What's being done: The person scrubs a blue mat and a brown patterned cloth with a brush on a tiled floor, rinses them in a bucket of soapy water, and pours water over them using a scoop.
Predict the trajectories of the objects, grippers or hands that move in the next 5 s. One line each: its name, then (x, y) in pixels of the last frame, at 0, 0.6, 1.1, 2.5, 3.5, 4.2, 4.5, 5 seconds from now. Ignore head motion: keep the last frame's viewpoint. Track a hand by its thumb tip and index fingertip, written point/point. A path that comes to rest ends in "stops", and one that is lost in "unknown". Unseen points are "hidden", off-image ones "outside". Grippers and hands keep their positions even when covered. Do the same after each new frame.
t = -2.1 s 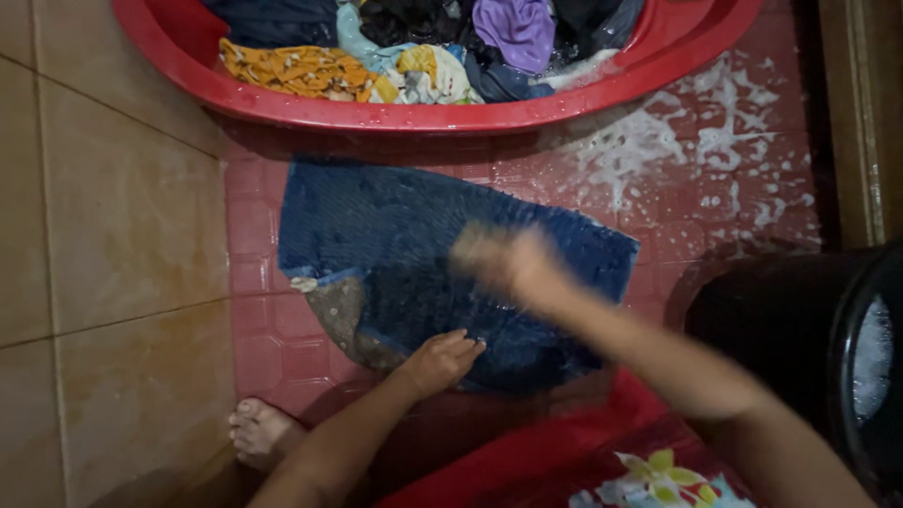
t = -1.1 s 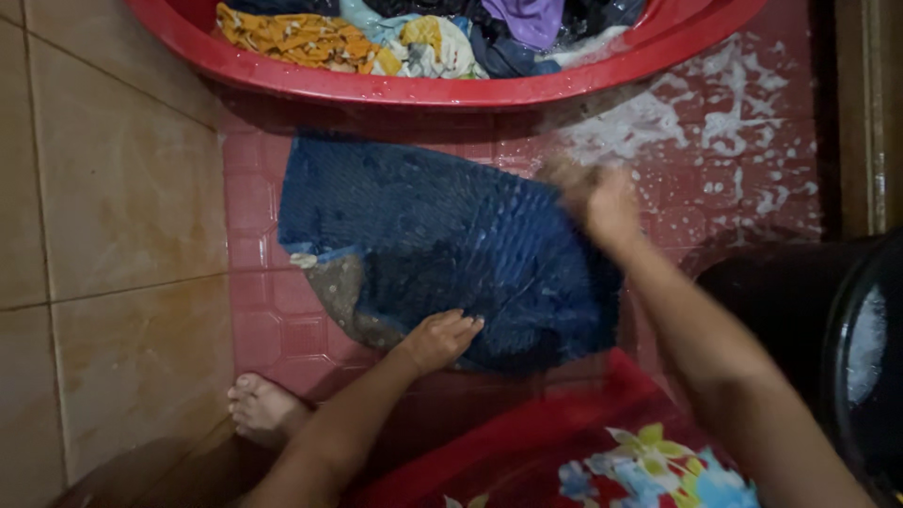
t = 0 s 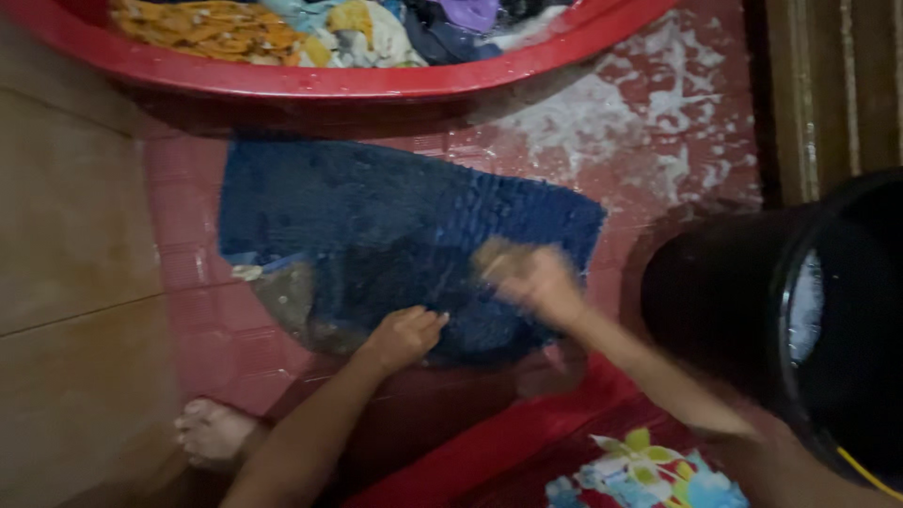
blue shaggy mat: (402, 247) (394, 259) (405, 255) (444, 242) (447, 230) (445, 223) (438, 223) (436, 219)
wooden scrub brush: (504, 264) (564, 210) (487, 260) (654, 157) (531, 166) (543, 154) (506, 172) (536, 104)
left hand: (438, 334)/(448, 319) (434, 338)/(445, 323) (440, 339)/(450, 324) (440, 249)/(408, 186) (410, 293)/(418, 289) (405, 306)/(415, 293) (403, 312)/(416, 285) (399, 311)/(412, 279)
right hand: (520, 262)/(517, 252) (545, 231)/(535, 213) (509, 263)/(495, 248) (558, 253)/(571, 216) (534, 183)/(525, 172) (529, 176)/(519, 158) (513, 176)/(503, 176) (517, 112)/(514, 99)

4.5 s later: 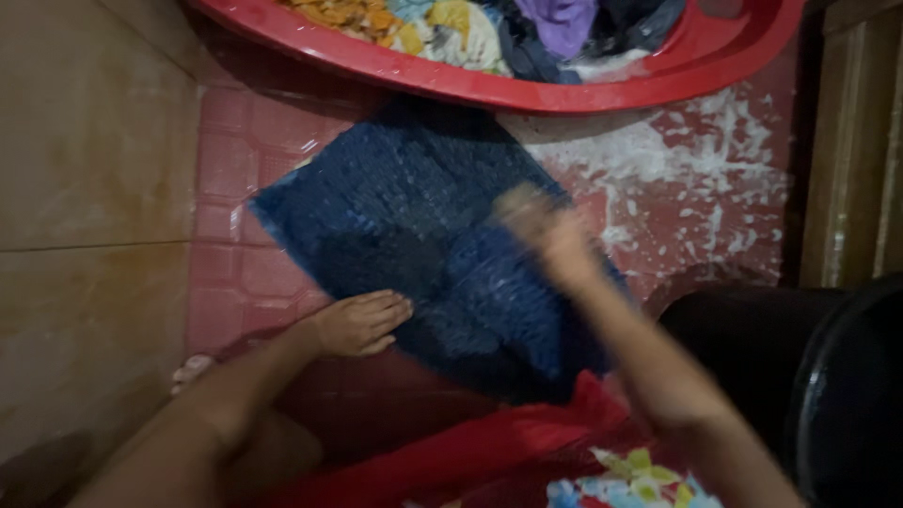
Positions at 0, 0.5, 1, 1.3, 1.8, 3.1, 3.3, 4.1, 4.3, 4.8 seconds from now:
blue shaggy mat: (440, 247) (438, 242) (447, 231) (451, 247) (444, 251) (461, 275) (460, 274) (460, 265) (463, 261) (462, 256)
wooden scrub brush: (525, 212) (566, 151) (402, 267) (536, 151) (458, 208) (644, 168) (638, 165) (469, 225) (416, 289) (431, 277)
left hand: (393, 335)/(410, 308) (389, 333)/(406, 302) (367, 330)/(379, 323) (371, 339)/(386, 326) (369, 340)/(383, 324) (428, 373)/(430, 342) (411, 343)/(420, 290) (418, 327)/(366, 263) stops
right hand: (527, 215)/(516, 212) (542, 153)/(539, 139) (417, 258)/(403, 241) (509, 163)/(504, 153) (471, 241)/(455, 224) (602, 192)/(631, 188) (614, 169)/(658, 149) (468, 240)/(469, 225) (429, 301)/(413, 278) (459, 254)/(459, 249)

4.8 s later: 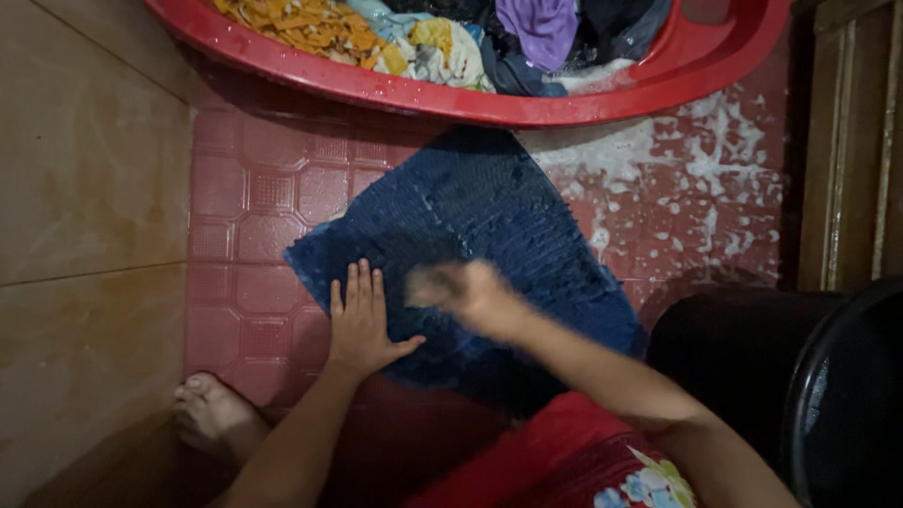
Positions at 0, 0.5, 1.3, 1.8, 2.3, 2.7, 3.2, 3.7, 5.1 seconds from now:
blue shaggy mat: (466, 268) (457, 274) (455, 272) (467, 269) (469, 282) (465, 281) (486, 302) (495, 305) (478, 308)
wooden scrub brush: (435, 286) (516, 213) (478, 211) (568, 182) (618, 178) (668, 235) (666, 226) (449, 295) (510, 225)
left hand: (422, 340)/(374, 271) (420, 338)/(371, 270) (422, 336)/(375, 267) (422, 337)/(374, 267) (424, 344)/(376, 276) (428, 344)/(408, 278) (441, 365)/(428, 306) (428, 357)/(395, 286) (426, 363)/(396, 289)
right hand: (464, 266)/(464, 261) (520, 219)/(515, 225) (506, 210)/(495, 198) (516, 195)/(513, 194) (612, 193)/(614, 180) (571, 242)/(591, 223) (645, 234)/(681, 206) (479, 269)/(459, 267) (505, 236)/(504, 221)

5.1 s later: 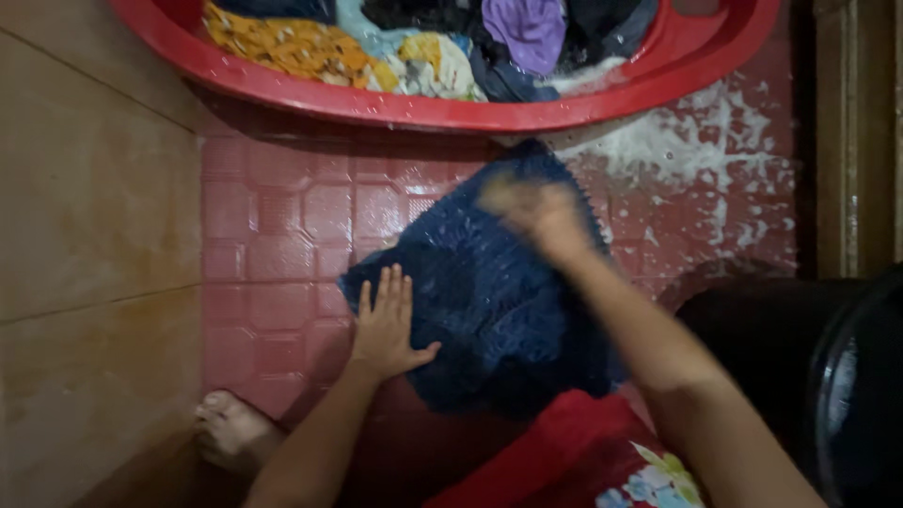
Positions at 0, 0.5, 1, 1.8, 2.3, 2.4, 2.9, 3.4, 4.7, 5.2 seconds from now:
blue shaggy mat: (487, 286) (504, 288) (506, 285) (508, 277) (438, 239) (437, 242) (457, 240) (439, 240) (436, 246) (442, 247)
wooden scrub brush: (509, 199) (572, 150) (632, 140) (706, 226) (706, 226) (706, 226) (706, 226) (667, 231) (557, 237) (676, 172)
left hand: (439, 342)/(405, 272) (439, 344)/(405, 274) (442, 347)/(409, 277) (473, 323)/(458, 240) (471, 249)/(456, 198) (473, 270)/(441, 215) (426, 258)/(461, 217) (432, 323)/(456, 305) (433, 361)/(439, 352) (437, 361)/(441, 354)
right hand: (507, 211)/(505, 197) (547, 159)/(537, 141) (615, 142)/(614, 126) (587, 268)/(614, 249) (551, 232)/(564, 219) (561, 213)/(584, 192) (552, 310)/(565, 307) (640, 237)/(665, 213) (564, 222)/(564, 231) (647, 176)/(631, 166)

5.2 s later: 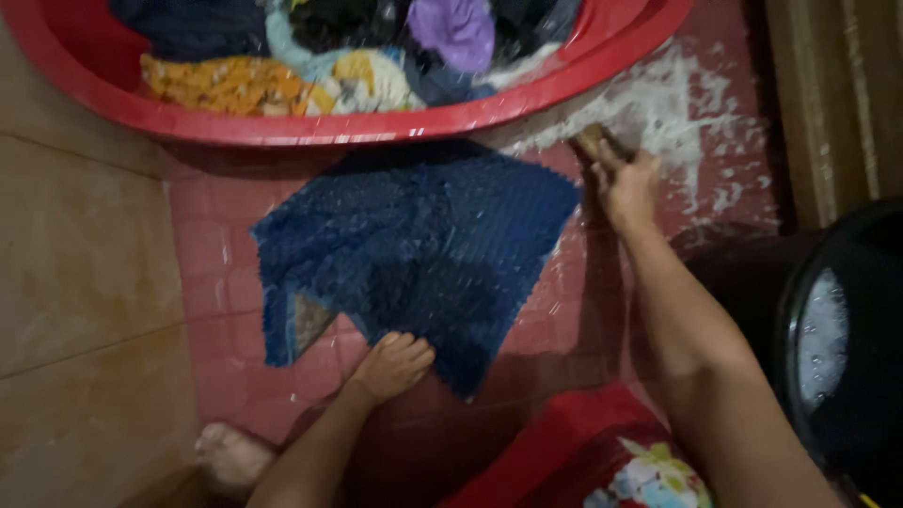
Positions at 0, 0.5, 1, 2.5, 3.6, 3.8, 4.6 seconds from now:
blue shaggy mat: (416, 257) (412, 259) (425, 262) (412, 295) (401, 278) stops
wooden scrub brush: (601, 150) (586, 169) (654, 143) (652, 155) (424, 300) (505, 159) (509, 142)
left hand: (426, 368)/(428, 360) (428, 372)/(428, 363) (437, 375)/(441, 355) (387, 357)/(381, 311) (420, 392)/(416, 374) stops
right hand: (589, 157)/(576, 149) (572, 171)/(570, 164) (638, 163)/(654, 139) (621, 174)/(637, 148) (461, 236)/(459, 238) (473, 184)/(470, 183) (507, 164)/(498, 147)

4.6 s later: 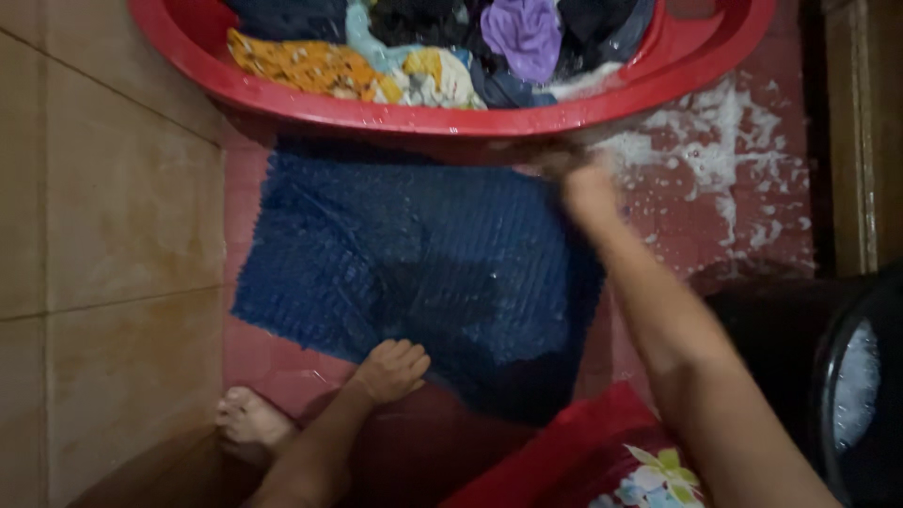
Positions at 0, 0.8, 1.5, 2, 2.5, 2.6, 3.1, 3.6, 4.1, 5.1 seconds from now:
blue shaggy mat: (420, 272) (417, 264) (422, 269) (468, 269) (472, 261) (475, 261) (477, 250) (470, 254) (471, 254) (480, 250)
wooden scrub brush: (559, 161) (637, 183) (637, 183) (635, 178) (609, 177) (585, 171) (480, 266) (481, 255) (553, 181) (466, 209)
left hand: (422, 381)/(423, 364) (418, 371)/(442, 345) (446, 375)/(480, 345) (452, 378)/(470, 310) (437, 368)/(463, 343) (427, 373)/(455, 343) (425, 365)/(453, 344) (421, 356)/(448, 337) (418, 356)/(448, 336) (428, 356)/(456, 335)
right hand: (554, 181)/(548, 164) (623, 230)/(629, 228) (567, 236)/(575, 227) (637, 199)/(671, 172) (605, 193)/(618, 167) (578, 202)/(582, 199) (497, 253)/(496, 256) (493, 254)/(501, 256) (543, 197)/(547, 186) (512, 191)/(491, 202)

